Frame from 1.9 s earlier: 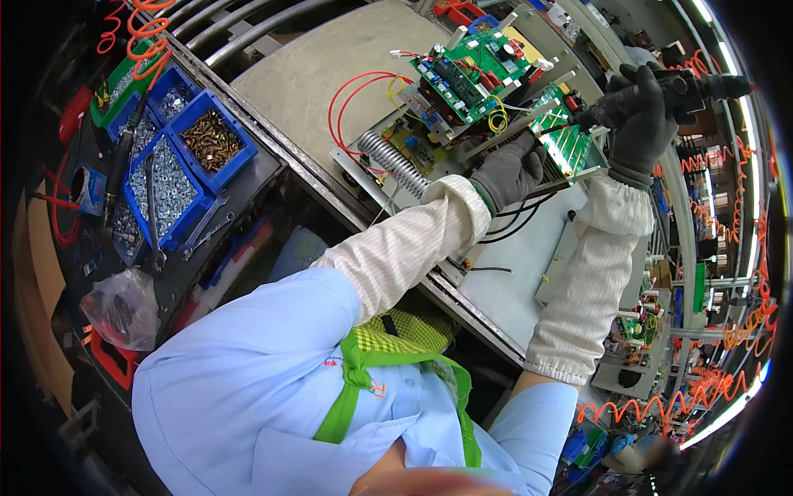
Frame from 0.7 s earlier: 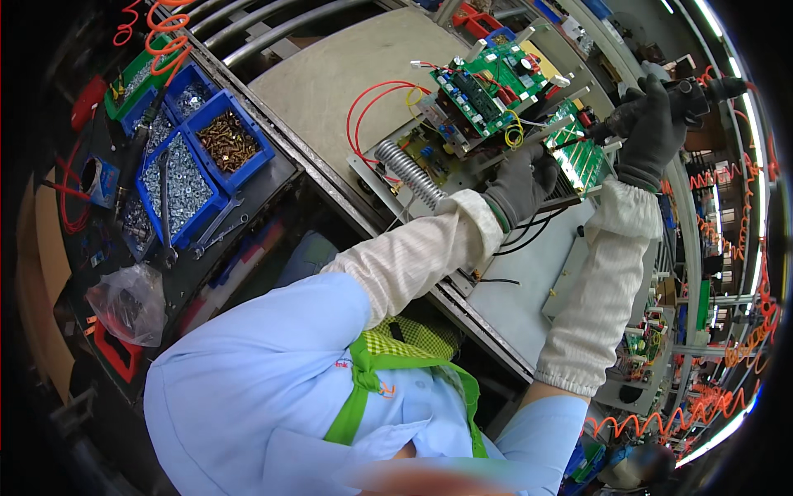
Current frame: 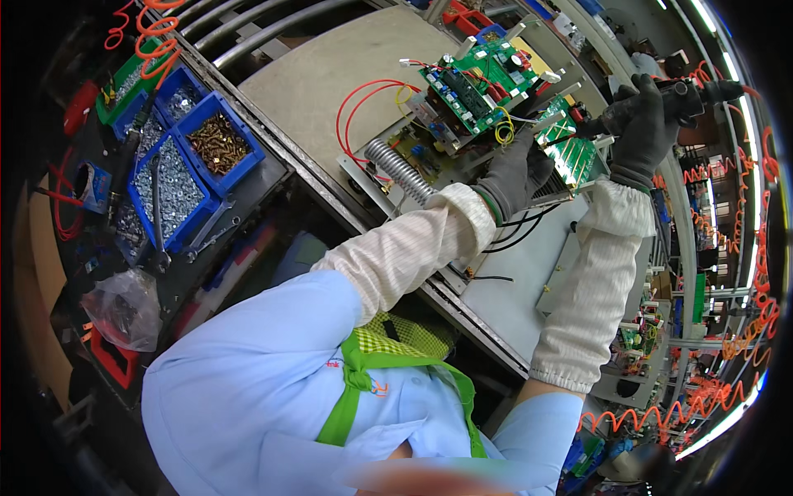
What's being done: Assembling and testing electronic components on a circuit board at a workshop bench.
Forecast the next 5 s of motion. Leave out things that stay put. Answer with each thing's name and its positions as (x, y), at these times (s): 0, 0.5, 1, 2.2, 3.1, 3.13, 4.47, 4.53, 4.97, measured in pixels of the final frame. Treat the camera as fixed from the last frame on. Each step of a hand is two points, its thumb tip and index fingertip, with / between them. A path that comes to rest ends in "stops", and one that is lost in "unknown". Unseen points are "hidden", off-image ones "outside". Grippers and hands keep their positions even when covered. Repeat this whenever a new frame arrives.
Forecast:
black pneumatic screwdriver: (657, 107) (644, 88) (719, 170) (563, 293) (564, 304) (563, 299) (550, 297) stops
left hand: (526, 132)/(533, 138) (539, 189)/(537, 188) (531, 179)/(530, 175) (523, 277)/(538, 262) (550, 277)/(550, 269) (549, 276)/(550, 267) (533, 276)/(532, 277) (531, 275)/(533, 277) (530, 281)/(524, 287)
right hand: (640, 76)/(637, 79) (628, 75)/(629, 83) (697, 171)/(717, 157) (549, 290)/(571, 281) (551, 296)/(571, 282) (548, 291)/(568, 278) (533, 287)/(555, 275) (532, 288)/(554, 275) (530, 298)/(552, 278)

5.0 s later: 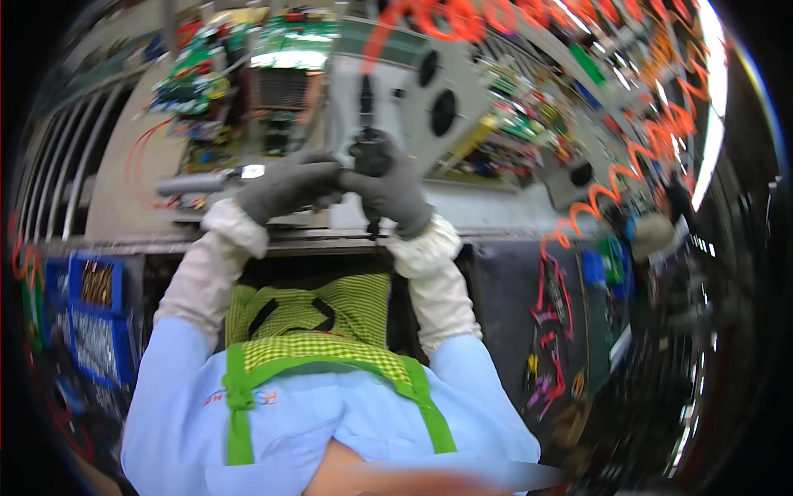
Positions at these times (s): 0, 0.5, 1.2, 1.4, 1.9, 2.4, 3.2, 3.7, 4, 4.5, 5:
black pneumatic screwdriver: (369, 161) (388, 156) (454, 16) outside outside outside outside outside outside outside outside
left hand: (336, 165)/(344, 174) (333, 144)/(338, 159) (290, 89)/(298, 88) (289, 85)/(301, 82) (298, 78)/(311, 75) (301, 83)/(310, 79) (302, 81)/(316, 78) (306, 82)/(317, 77) (305, 82)/(319, 78) (307, 79)/(318, 76) (310, 78)/(319, 76)
right hand: (344, 177)/(354, 145) (353, 171)/(372, 138) outside outside outside outside outside outside outside outside outside

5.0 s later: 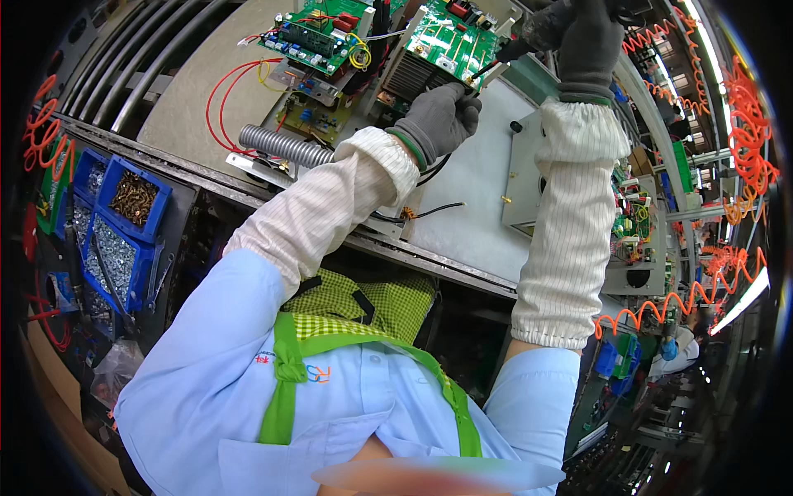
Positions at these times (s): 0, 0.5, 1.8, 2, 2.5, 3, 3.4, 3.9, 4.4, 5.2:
black pneumatic screwdriver: (567, 19) (571, 18) (586, 13) (588, 15) (585, 12) (591, 20) (593, 17) (593, 18) (590, 11) (582, 2)
right hand: outside outside outside outside outside outside outside (655, 24)/outside (636, 1)/outside outside

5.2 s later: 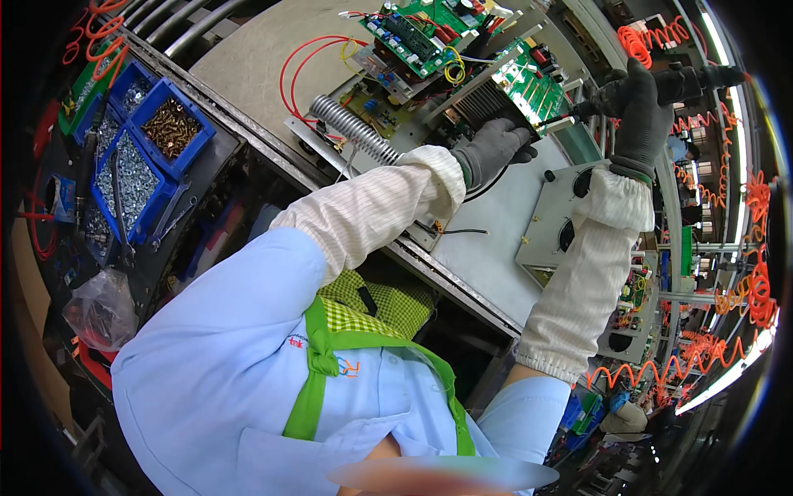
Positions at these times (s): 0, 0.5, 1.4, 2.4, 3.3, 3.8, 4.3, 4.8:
black pneumatic screwdriver: (652, 92) (647, 90) (658, 110) (654, 106) (649, 101) (649, 99) (649, 99) (609, 105)
left hand: (527, 132)/(534, 133) (531, 135)/(536, 136) (526, 127)/(533, 134) (526, 128)/(530, 135) (524, 127)/(531, 133) (533, 144)/(535, 147) stops
right hand: (635, 63)/(633, 71) (634, 62)/(634, 69) (678, 74)/(682, 86) (650, 73)/(643, 79) (647, 71)/(640, 76) (645, 71)/(635, 80) (645, 69)/(637, 72) (640, 65)/(631, 74)

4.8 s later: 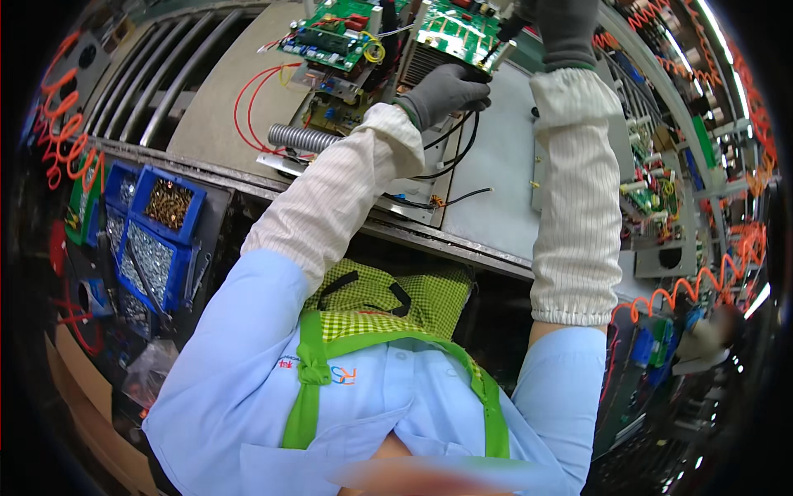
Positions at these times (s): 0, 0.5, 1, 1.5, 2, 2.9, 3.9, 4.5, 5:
black pneumatic screwdriver: (530, 10) (536, 18) outside outside outside outside outside stops
left hand: (487, 89)/(486, 89) (487, 90)/(483, 87) (485, 88)/(478, 82) (473, 72)/(481, 76) stops

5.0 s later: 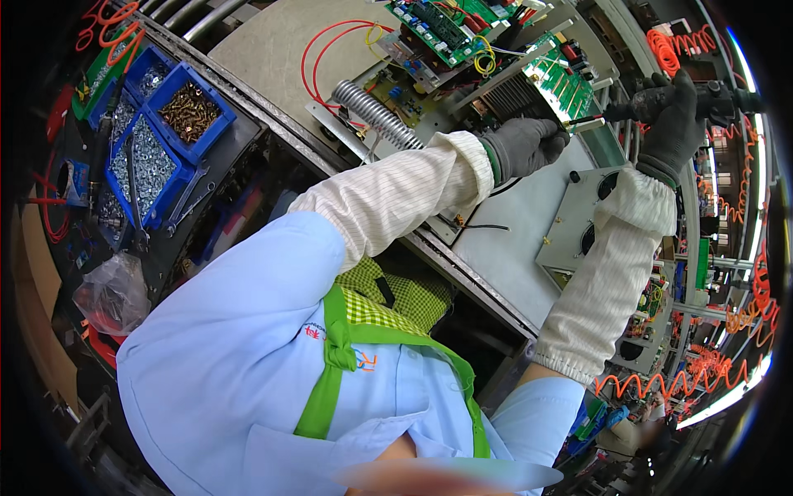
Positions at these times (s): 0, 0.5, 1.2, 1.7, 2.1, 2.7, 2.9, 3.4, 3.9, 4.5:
black pneumatic screwdriver: (675, 104) (676, 109) (677, 109) (690, 119) (692, 115) (681, 103) stops
right hand: (679, 72)/(673, 75) (678, 77)/(673, 79) (680, 81)/(675, 79) (731, 132)/(718, 106) (697, 88)/(694, 96) (674, 77)/(668, 89) (679, 77)/(671, 88) (738, 126)/(699, 84) (683, 80)/(673, 78) (682, 74)/(673, 71)

